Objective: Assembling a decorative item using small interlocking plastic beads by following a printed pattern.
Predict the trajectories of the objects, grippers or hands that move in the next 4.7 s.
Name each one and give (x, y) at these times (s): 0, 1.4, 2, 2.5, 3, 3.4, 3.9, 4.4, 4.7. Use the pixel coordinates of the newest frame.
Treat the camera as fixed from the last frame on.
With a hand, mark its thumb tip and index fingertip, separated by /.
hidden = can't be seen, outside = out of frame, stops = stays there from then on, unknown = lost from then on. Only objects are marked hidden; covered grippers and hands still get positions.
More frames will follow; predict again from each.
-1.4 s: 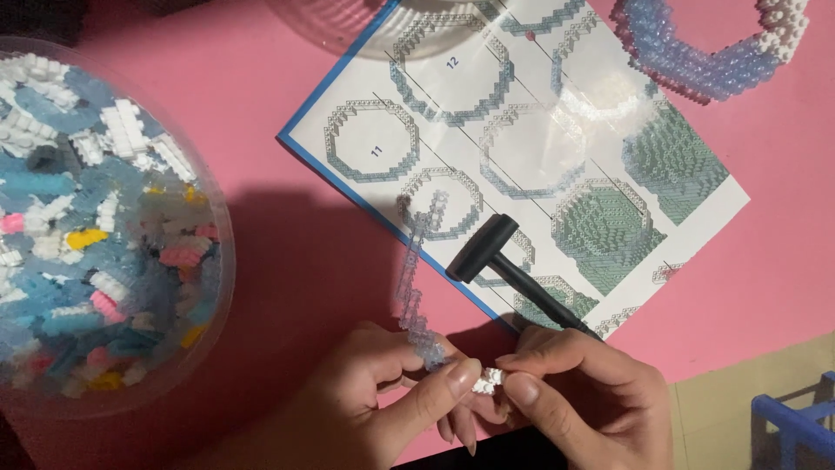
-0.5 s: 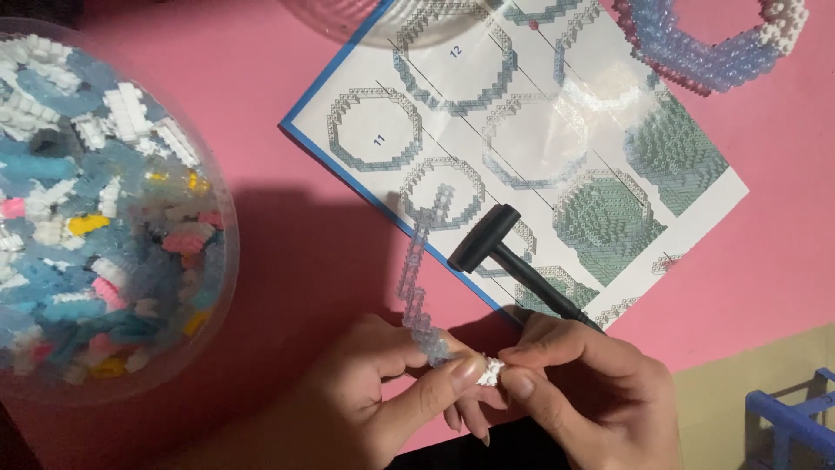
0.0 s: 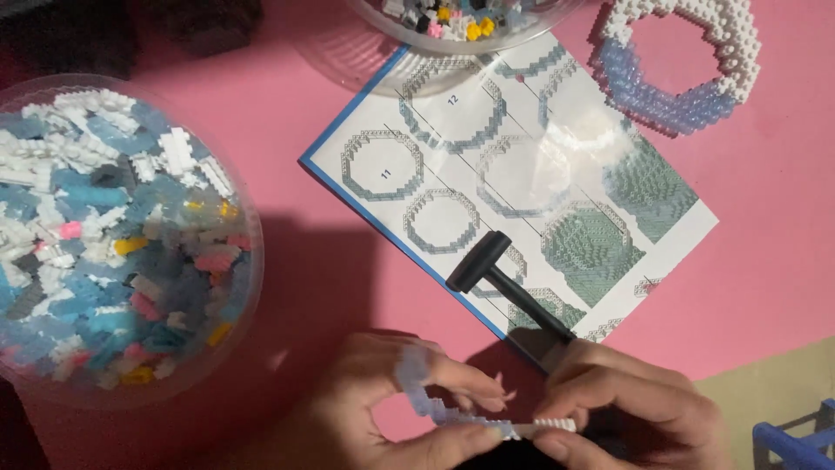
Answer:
curved blue and white bead strip: (444, 414) (545, 327) (543, 327) (550, 351) (531, 318) (546, 306) (508, 298) (518, 317) (525, 306)
left hand: (495, 426)/(499, 393) (460, 326)/(490, 345) (475, 370)/(482, 357) (469, 367)/(494, 362) (456, 333)/(487, 333) (449, 321)/(490, 320) (427, 277)/(457, 332) (430, 285)/(451, 348) (431, 287)/(462, 349)
right hand: (536, 425)/(534, 416) (608, 299)/(616, 280) (609, 287)/(608, 302) (599, 303)/(612, 337) (612, 355)/(592, 354) (498, 323)/(531, 304) (502, 312)/(517, 278) (519, 336)/(533, 292) (496, 326)/(512, 320)

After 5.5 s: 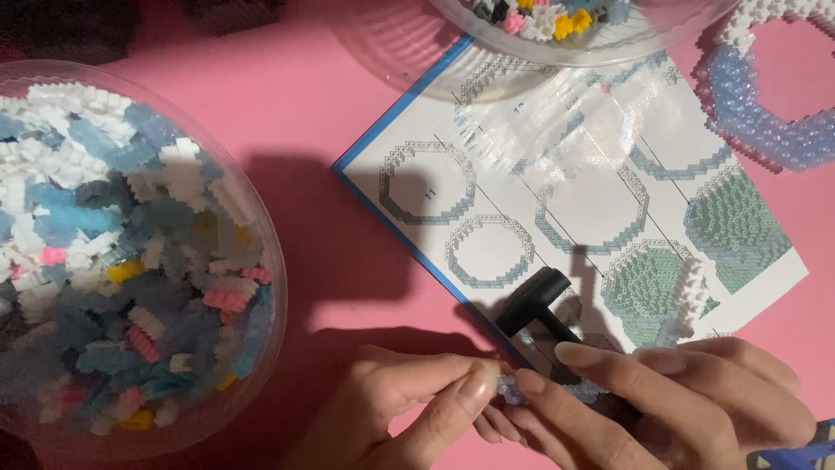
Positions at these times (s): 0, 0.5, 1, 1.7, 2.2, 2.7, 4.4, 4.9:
curved blue and white bead strip: (584, 390) (538, 402) (580, 459) outside (590, 376) (584, 371) (495, 442) outside
tiny translucent blue bead: hidden hidden hidden hidden hidden hidden (686, 254) (556, 434)
left hand: (492, 368)/(508, 433) (512, 427)/(525, 387) (475, 374)/(501, 362) (500, 420)/(534, 403) (466, 362)/(486, 355) (468, 365)/(483, 355) (507, 404)/(530, 392) (517, 421)/(535, 458)
right hand: (518, 400)/(532, 363) (538, 404)/(545, 359) (524, 451)/(559, 369) outside (766, 17)/(765, 31) (698, 227)/(697, 217) (726, 317)/(684, 253) (566, 438)/(549, 430)

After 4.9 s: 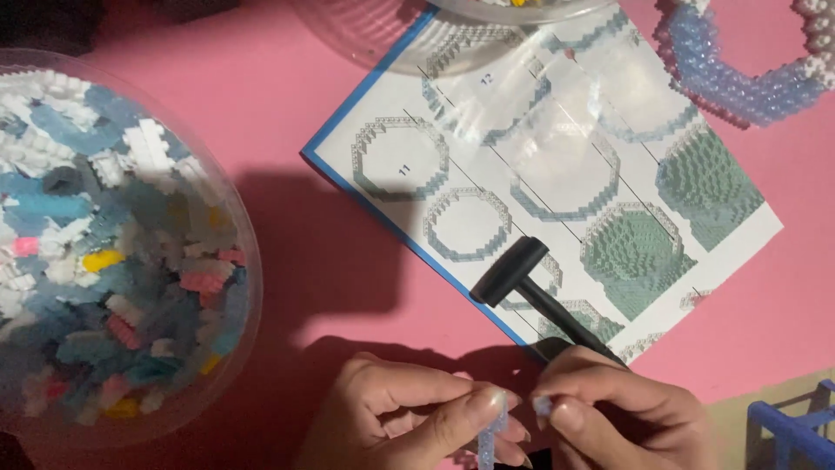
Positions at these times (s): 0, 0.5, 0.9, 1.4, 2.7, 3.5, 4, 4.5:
curved blue and white bead strip: (487, 448) (481, 456) (480, 456) (477, 457) outside outside stops
tiny translucent blue bead: (543, 406) (513, 403) (514, 403) (511, 410) (513, 415) (516, 420) (512, 419) (514, 438)
left hand: (501, 394)/(522, 429) (493, 396)/(517, 423) (499, 400)/(509, 430) (493, 399)/(508, 433) (501, 432)/(522, 436) (505, 439)/(527, 438) (501, 432)/(524, 437) (512, 445)/outside
right hand: (552, 408)/(535, 402) (522, 411)/(520, 394) (516, 413)/(511, 391) (519, 421)/(516, 397) (518, 423)/(522, 407) (518, 429)/(527, 413) (511, 426)/(522, 411) (525, 453)/(519, 437)

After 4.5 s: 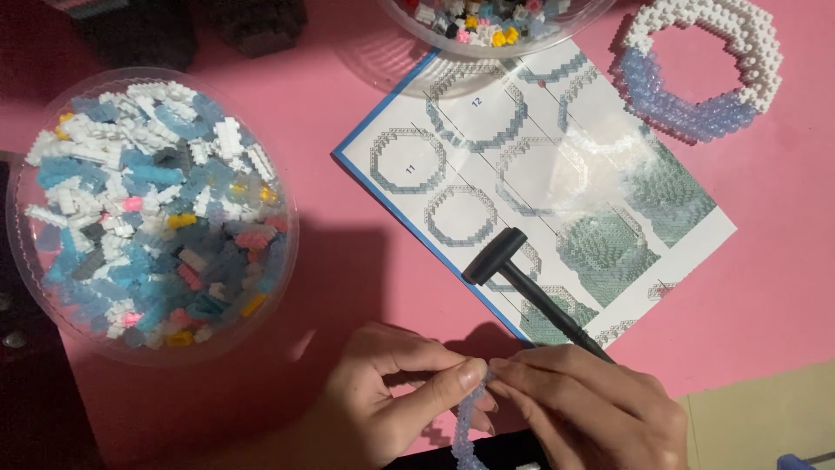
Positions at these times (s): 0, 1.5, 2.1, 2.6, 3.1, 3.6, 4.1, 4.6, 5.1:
curved blue and white bead strip: (462, 441) (462, 425) (511, 400) (556, 359) (551, 345) (549, 340) (548, 331) (546, 329) (554, 330)
left hand: (484, 370)/(497, 406) (481, 368)/(487, 371) (445, 333)/(455, 325) (470, 358)/(455, 333) (486, 373)/(483, 332) (486, 365)/(487, 337) (465, 333)/(490, 326) (459, 325)/(492, 321) (463, 329)/(496, 328)
right hand: (497, 384)/(493, 375) (481, 405)/(493, 360) (531, 416)/(546, 392) (594, 371)/(643, 272) (602, 336)/(623, 246) (600, 325)/(617, 250) (595, 310)/(611, 245) (595, 310)/(617, 245) (600, 320)/(638, 245)

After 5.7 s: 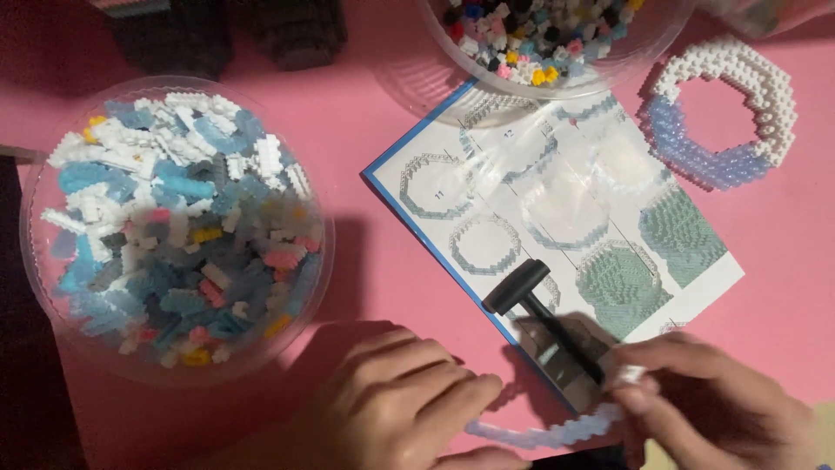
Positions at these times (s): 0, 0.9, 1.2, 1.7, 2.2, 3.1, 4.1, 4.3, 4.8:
curved blue and white bead strip: (564, 432) (429, 419) stops
small translucent blue bead piece: hidden hidden hidden hidden hidden (220, 208) (458, 368) (505, 400) (488, 374)
left hand: (521, 453)/(493, 395) (487, 428)/(450, 451) outside (444, 469)/(465, 467) (458, 457)/(472, 462) (475, 451)/(478, 460) (496, 444)/(529, 386) (499, 417)/(519, 375) (496, 390)/(493, 386)
right hand: (616, 391)/(615, 355) (529, 364)/(524, 321) (265, 287)/(255, 258) (219, 278)/(246, 260) (166, 249)/(182, 243) (231, 223)/(224, 187) (575, 444)/(576, 434) (506, 405)/(513, 378) (483, 388)/(491, 357)

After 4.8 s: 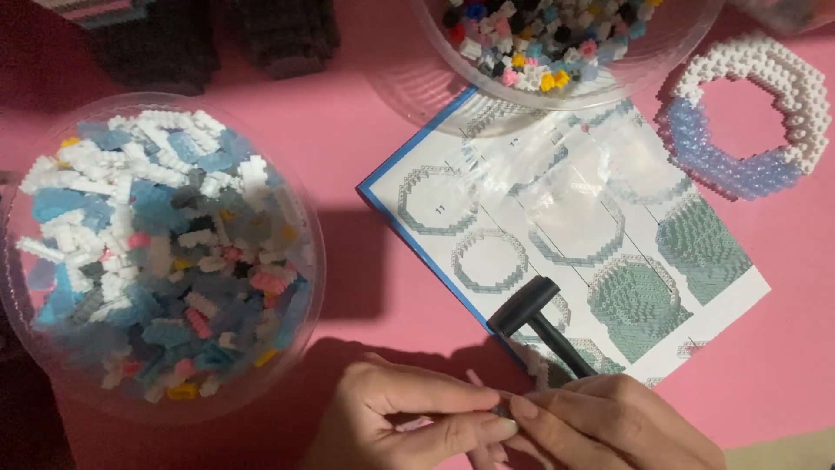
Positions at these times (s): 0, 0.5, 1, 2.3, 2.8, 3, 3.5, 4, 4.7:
small translucent blue bead piece: (502, 410) (489, 410) (488, 394) (499, 427) (486, 423) (481, 414) (485, 414) (493, 421) (491, 413)
left hand: (512, 430)/(508, 422) (496, 426)/(498, 397) (492, 407)/(491, 392) (490, 407)/(506, 409) (483, 391)/(497, 413) (481, 385)/(490, 414) (479, 393)/(498, 412) (486, 398)/(498, 405) (481, 389)/(496, 414)
right hand: (497, 424)/(506, 393) (505, 426)/(517, 402) (493, 417)/(512, 389) (491, 452)/(511, 410) (482, 442)/(498, 417) (479, 426)/(490, 404) (488, 446)/(488, 409) (492, 451)/(505, 409) (496, 439)/(510, 402)

